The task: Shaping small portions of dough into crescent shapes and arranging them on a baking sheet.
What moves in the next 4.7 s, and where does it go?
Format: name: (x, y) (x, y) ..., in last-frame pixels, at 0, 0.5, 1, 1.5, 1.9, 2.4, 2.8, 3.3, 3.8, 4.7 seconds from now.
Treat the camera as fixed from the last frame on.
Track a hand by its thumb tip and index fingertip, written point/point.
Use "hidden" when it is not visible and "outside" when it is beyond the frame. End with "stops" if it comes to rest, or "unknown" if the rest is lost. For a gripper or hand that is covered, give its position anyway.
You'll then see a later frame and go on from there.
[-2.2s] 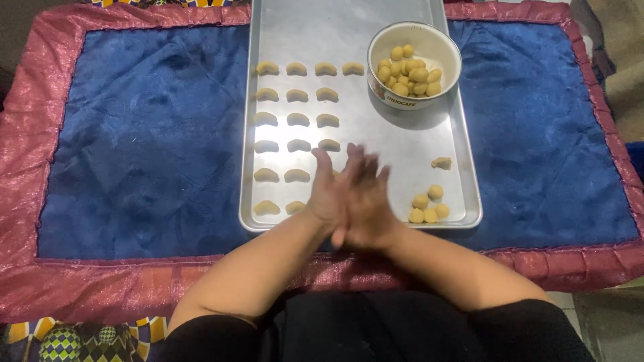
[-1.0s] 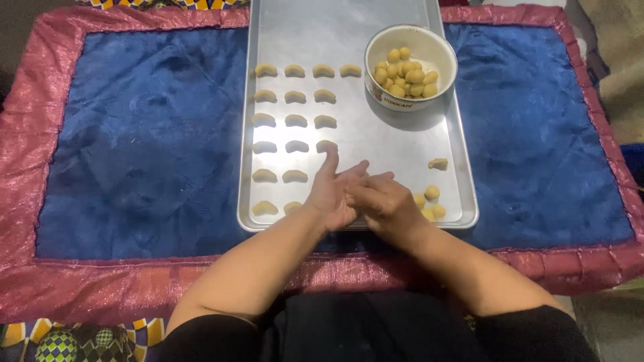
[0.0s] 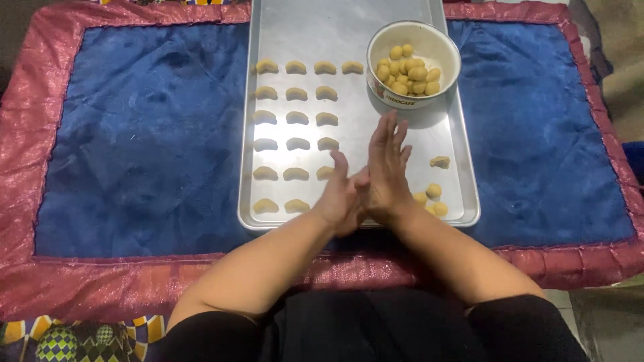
yellow dough piece: hidden hidden (360, 195) (358, 198) (352, 202) (357, 189) (362, 199) (363, 195) (364, 192) (368, 156)
left hand: (327, 151)/(392, 150) (324, 212)/(377, 130) (325, 162)/(372, 143) (317, 154)/(389, 126) (330, 211)/(383, 132) (308, 147)/(365, 144) (340, 148)/(368, 147) (328, 150)/(369, 153) (335, 153)/(371, 148) (337, 133)/(326, 116)
right hand: (343, 182)/(380, 127) (329, 232)/(360, 148) (345, 223)/(373, 140) (332, 217)/(370, 144) (333, 200)/(367, 140) (356, 209)/(366, 177) (362, 203)/(358, 192) (361, 199)/(358, 187) (361, 196)/(359, 186) (373, 161)/(374, 151)

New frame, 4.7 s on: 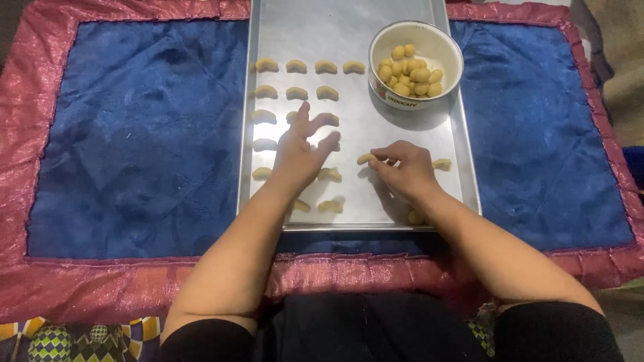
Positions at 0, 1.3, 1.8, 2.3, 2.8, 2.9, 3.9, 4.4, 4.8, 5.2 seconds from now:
yellow dough piece: (368, 158) (358, 169) (353, 172) (350, 166) (351, 145) (352, 145) (358, 146) stops
left hand: (338, 134)/(327, 116) (348, 174)/(353, 169) (348, 181)/(346, 175) (344, 176)/(340, 161) (328, 159)/(328, 149) (327, 160)/(329, 150) (340, 136)/(346, 132) (353, 156)/(377, 165) (334, 147)/(376, 159) (331, 143)/(394, 147)
right hand: (373, 162)/(374, 152) (364, 174)/(361, 163) (361, 175)/(359, 162) (360, 166)/(359, 157) (360, 147)/(360, 136) (361, 147)/(361, 136) (413, 219)/(418, 215) (364, 193)/(369, 193) (337, 178)/(348, 136) (315, 252)/(339, 167)

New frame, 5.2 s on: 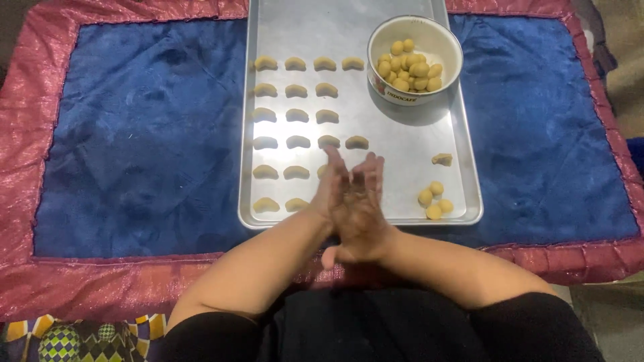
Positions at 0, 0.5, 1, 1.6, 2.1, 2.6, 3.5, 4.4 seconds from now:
yellow dough piece: hidden hidden hidden hidden hidden (361, 192) (354, 202) (358, 192)
left hand: (331, 138)/(394, 141) (333, 144)/(387, 140) (322, 152)/(368, 142) (325, 141)/(396, 151) (321, 142)/(385, 153) (310, 147)/(382, 140) (332, 196)/(386, 135) (315, 141)/(393, 124)
right hand: (317, 247)/(340, 162) (340, 210)/(377, 131) (326, 246)/(346, 161) (335, 193)/(382, 127) (323, 255)/(345, 163) (343, 215)/(376, 145) (335, 218)/(361, 143) (353, 203)/(383, 125)

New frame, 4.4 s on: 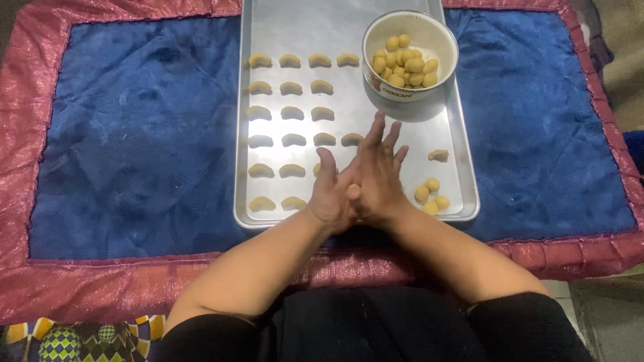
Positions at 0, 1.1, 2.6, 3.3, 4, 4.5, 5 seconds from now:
yellow dough piece: (353, 191) hidden (356, 168) stops
yellow dough piece: (422, 192) (422, 192) hidden hidden (346, 186) (347, 190) (348, 194)
left hand: (309, 140)/(387, 122) (367, 164)/(354, 133) (345, 172)/(346, 170) (336, 143)/(331, 127) (334, 143)/(373, 154) (313, 137)/(370, 161) (297, 162)/(375, 155)
right hand: (347, 202)/(378, 123) (364, 195)/(364, 205) (366, 173)/(365, 164) (412, 192)/(412, 182) (358, 173)/(369, 128) (317, 219)/(337, 150) (325, 227)/(356, 142)

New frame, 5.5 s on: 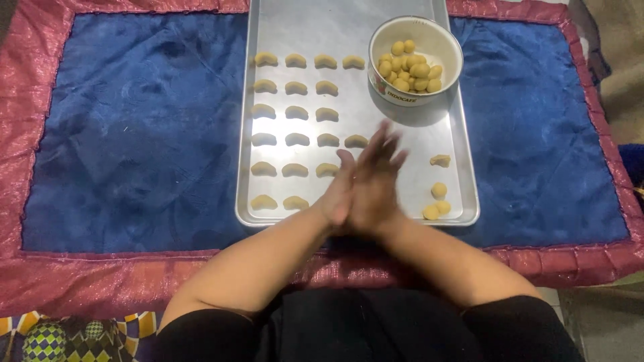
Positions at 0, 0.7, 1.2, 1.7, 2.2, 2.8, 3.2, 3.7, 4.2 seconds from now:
yellow dough piece: hidden hidden hidden hidden hidden hidden hidden (351, 203) (363, 183)
left hand: (328, 197)/(393, 135) (329, 144)/(394, 167) (311, 153)/(388, 138) (320, 134)/(398, 139) (320, 153)/(396, 141) (315, 146)/(385, 127) (337, 208)/(387, 125) (322, 170)/(384, 134) (322, 165)/(388, 138)
right hand: (337, 200)/(379, 138) (331, 202)/(377, 133) (323, 243)/(356, 165) (346, 190)/(388, 125) (338, 200)/(375, 144) (346, 190)/(397, 120) (355, 200)/(393, 127) (336, 239)/(372, 152) (363, 187)/(402, 117)

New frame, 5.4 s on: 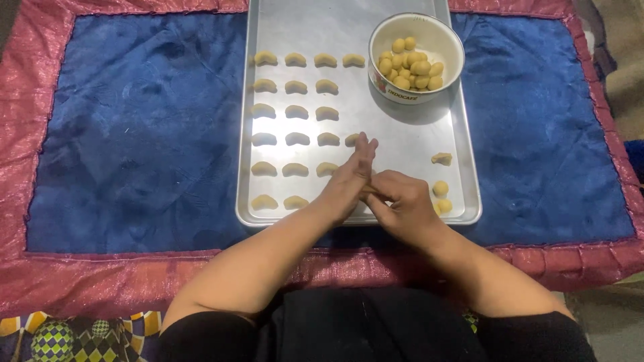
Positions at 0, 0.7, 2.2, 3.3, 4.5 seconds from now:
handful of yellow dough balls: hidden hidden hidden (423, 66) (401, 141)
left hand: (363, 154)/(365, 135) (329, 120)/(323, 101) (352, 197)/(349, 187) (373, 182)/(370, 160) (357, 168)/(363, 151)
right hand: (365, 190)/(362, 193) (371, 198)/(367, 186) (401, 164)/(404, 153) (415, 68)/(416, 53) (394, 85)/(408, 45)

